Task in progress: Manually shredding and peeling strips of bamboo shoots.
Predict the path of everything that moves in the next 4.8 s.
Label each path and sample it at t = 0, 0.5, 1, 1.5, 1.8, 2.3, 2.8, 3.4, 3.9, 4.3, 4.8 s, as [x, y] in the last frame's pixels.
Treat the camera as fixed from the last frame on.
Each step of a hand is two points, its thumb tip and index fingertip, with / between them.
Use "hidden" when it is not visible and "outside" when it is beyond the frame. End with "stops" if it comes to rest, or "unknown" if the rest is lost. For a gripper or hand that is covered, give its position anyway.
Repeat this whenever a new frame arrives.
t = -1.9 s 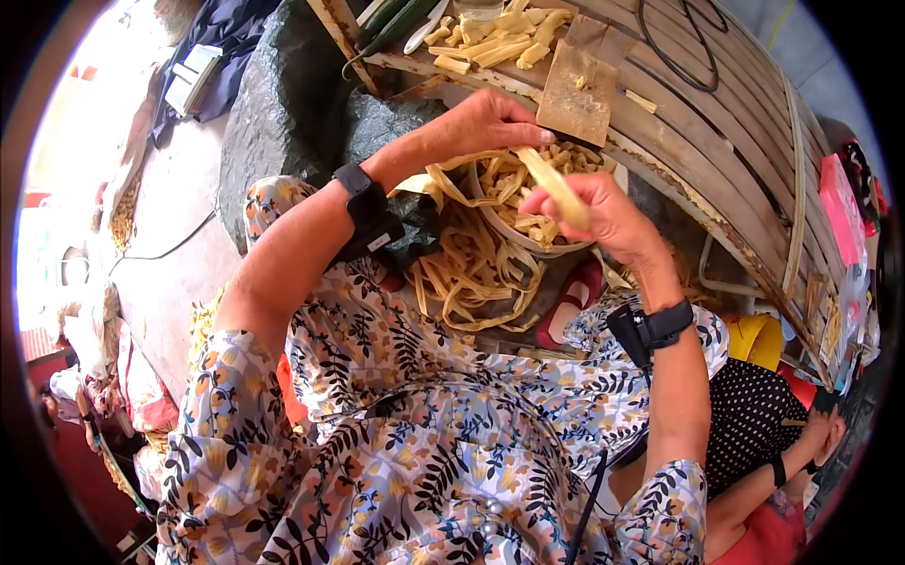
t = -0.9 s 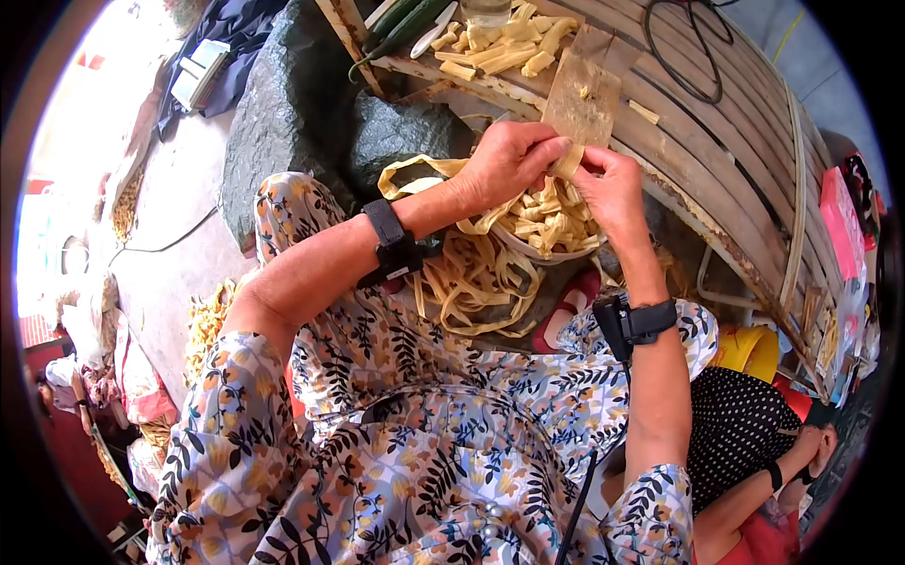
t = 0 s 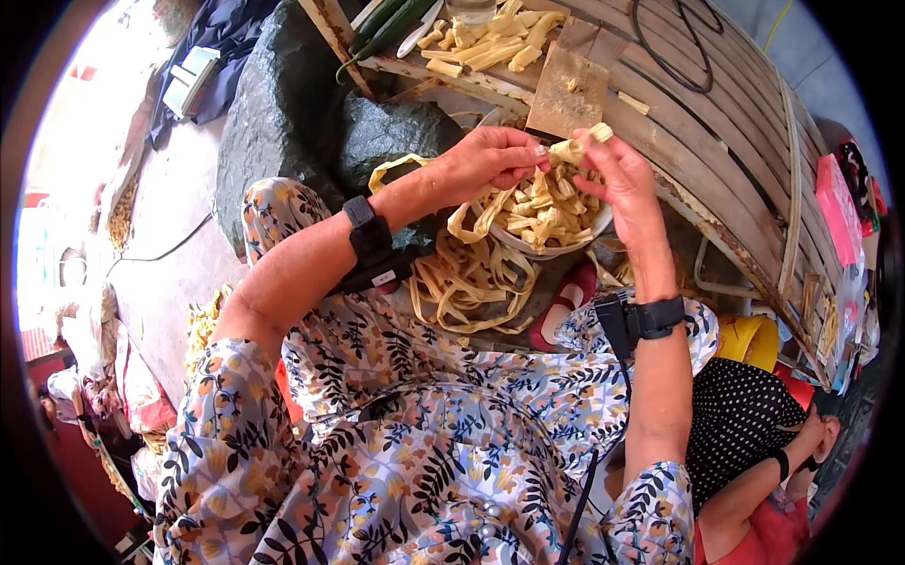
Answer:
long pale yellow strip: [484, 220] [488, 216] [455, 144] [514, 103] [516, 102] [507, 125] [583, 142] [601, 105] [521, 205] [424, 157] [510, 207]
knotted pale yellow piece: [580, 143] [591, 134] [618, 77] [642, 57] [639, 54] [601, 128] hidden hidden hidden hidden hidden
left hand: [542, 152]/[550, 169] [539, 143]/[545, 167] [543, 79]/[547, 96] [551, 35]/[551, 47] [546, 31]/[546, 42] [544, 71]/[553, 82] [577, 143]/[583, 128] [606, 91]/[614, 114] [587, 141]/[604, 160] [593, 125]/[578, 133] [582, 124]/[585, 147]
right hand: [585, 139]/[580, 140] [583, 139]/[569, 146] [594, 83]/[586, 82] [628, 49]/[624, 52] [624, 46]/[620, 49] [599, 135]/[600, 129] [595, 132]/[591, 138] [668, 139]/[596, 124] [577, 136]/[582, 108] [581, 136]/[581, 135] [651, 110]/[642, 106]

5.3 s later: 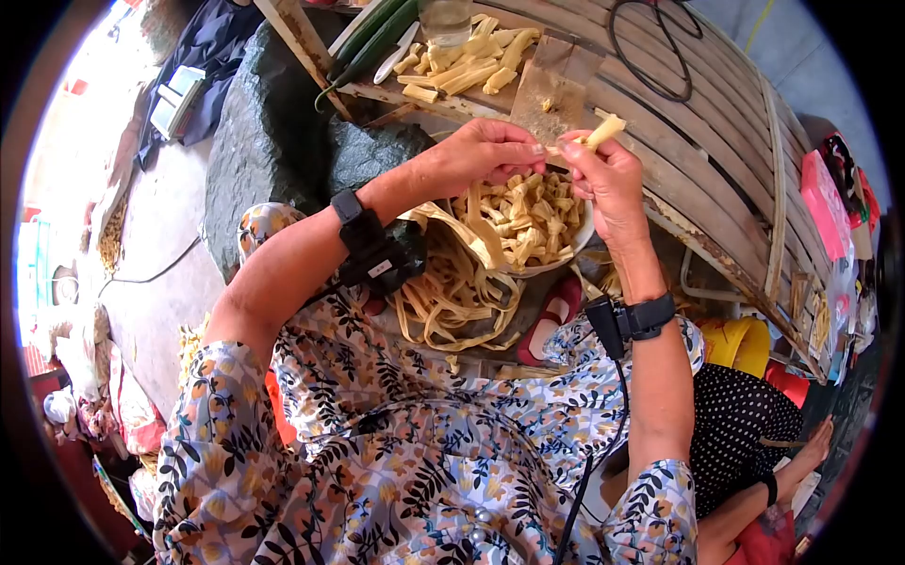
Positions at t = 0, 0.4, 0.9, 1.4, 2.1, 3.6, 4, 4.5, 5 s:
long pale yellow strip: [481, 226] [478, 202] [475, 125] [466, 151] [551, 175] [545, 172] [450, 219] [459, 214] [454, 211]
knotted pale yellow piece: [597, 137] [602, 117] [608, 68] [591, 127] hidden hidden hidden hidden hidden
left hand: [539, 146]/[542, 166] [526, 132]/[523, 150] [516, 57]/[521, 67] [510, 83]/[519, 98] [528, 163]/[538, 159] [547, 149]/[542, 155] [545, 134]/[551, 142] [536, 155]/[542, 181] [556, 159]/[557, 165]
right hand: [568, 144]/[565, 139] [590, 121]/[588, 137] [597, 68]/[591, 74] [587, 126]/[581, 137] [581, 182]/[577, 182] [541, 166]/[541, 169] [590, 141]/[583, 133] [572, 145]/[556, 147] [564, 141]/[557, 142]

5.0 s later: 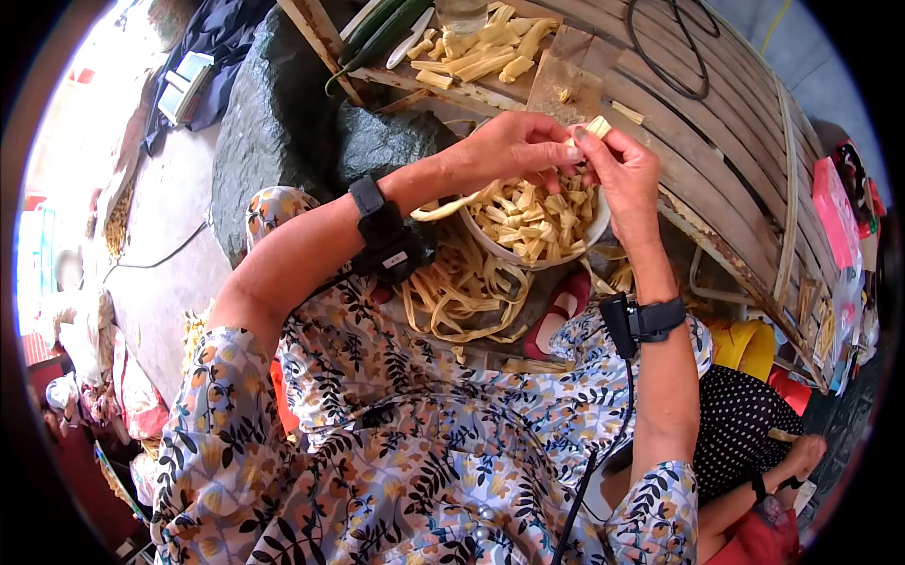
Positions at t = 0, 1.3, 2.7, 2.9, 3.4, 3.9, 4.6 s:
long pale yellow strip: [467, 201] [563, 141] [449, 142] [440, 160] [454, 169] [452, 148] [506, 222]
knotted pale yellow piece: [588, 134] [614, 127] [622, 85] [608, 101] hidden hidden hidden
left hand: [574, 151]/[574, 158] [563, 150]/[561, 174] [535, 53]/[531, 60] [542, 72]/[543, 76] [544, 137]/[553, 141] [540, 180]/[564, 168] [568, 166]/[575, 215]
right hand: [582, 133]/[575, 134] [590, 137]/[584, 128] [618, 79]/[613, 91] [607, 100]/[599, 106] [608, 141]/[602, 121] [574, 163]/[567, 176] [558, 174]/[554, 139]

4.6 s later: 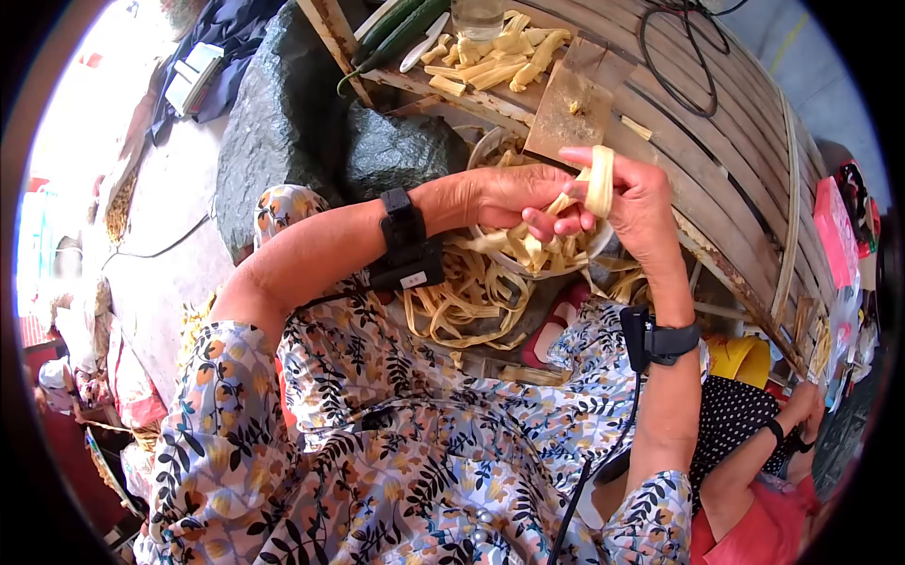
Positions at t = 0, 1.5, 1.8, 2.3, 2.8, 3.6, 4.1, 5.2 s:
long pale yellow strip: [516, 233] [511, 229] [506, 224] [502, 181] [488, 141] [489, 141] [489, 136] [588, 170]
knotted pale yellow piece: hidden [617, 153] [616, 152] [625, 119] [645, 83] [648, 90] [628, 100] hidden
left hand: [581, 181]/[584, 229] [570, 157]/[573, 185] [565, 155]/[564, 181] [563, 116]/[560, 137] [567, 55]/[565, 65] [564, 58]/[563, 69] [548, 57]/[545, 65] [556, 167]/[565, 160]
right hand: [570, 188]/[567, 153] [583, 162]/[581, 152] [596, 155]/[589, 152] [632, 109]/[609, 114] [651, 73]/[634, 73] [641, 76]/[632, 76] [619, 90]/[618, 93] [628, 137]/[616, 134]

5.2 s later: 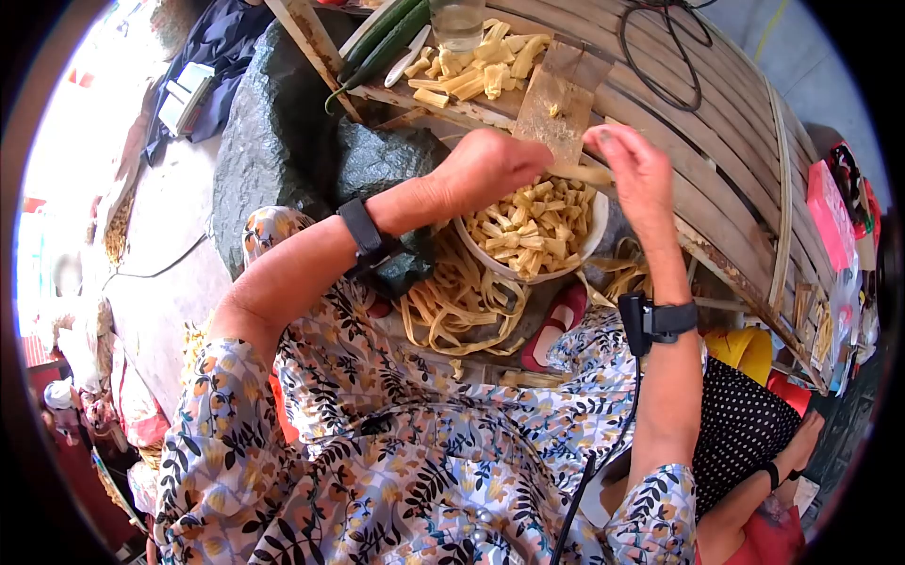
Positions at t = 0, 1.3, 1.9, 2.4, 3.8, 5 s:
long pale yellow strip: [568, 171] [563, 163] [492, 217] [477, 215] [468, 146] [558, 208]
knotted pale yellow piece: hidden hidden [592, 151] [594, 146] [608, 105] hidden
left hand: [537, 170]/[545, 163] [550, 145]/[556, 156] [559, 144]/[561, 162] [545, 160]/[547, 186] [532, 75]/[530, 82] [541, 206]/[544, 195]
right hand: [605, 135]/[594, 133] [557, 161]/[556, 163] [624, 139]/[618, 128] [570, 154]/[561, 151] [609, 99]/[601, 107] [554, 194]/[556, 204]

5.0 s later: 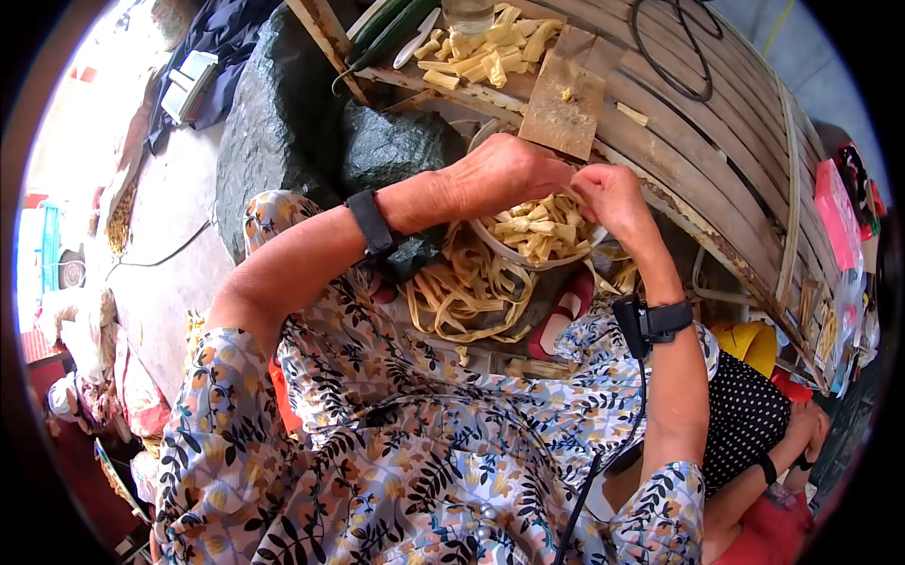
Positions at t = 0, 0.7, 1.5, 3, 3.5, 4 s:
long pale yellow strip: [571, 194] [539, 203] [558, 153] [474, 196] [483, 130] [482, 117]
knotted pale yellow piece: hidden hidden hidden [600, 135] [646, 90] [638, 64]
left hand: [555, 191]/[558, 179] [565, 167]/[586, 197] [575, 165]/[554, 137] [548, 154]/[551, 175] [552, 72]/[553, 90] [556, 47]/[553, 54]
right hand: [567, 179]/[568, 189] [549, 180]/[549, 154] [551, 165]/[550, 159] [582, 148]/[576, 145] [631, 89]/[620, 96] [624, 60]/[618, 64]

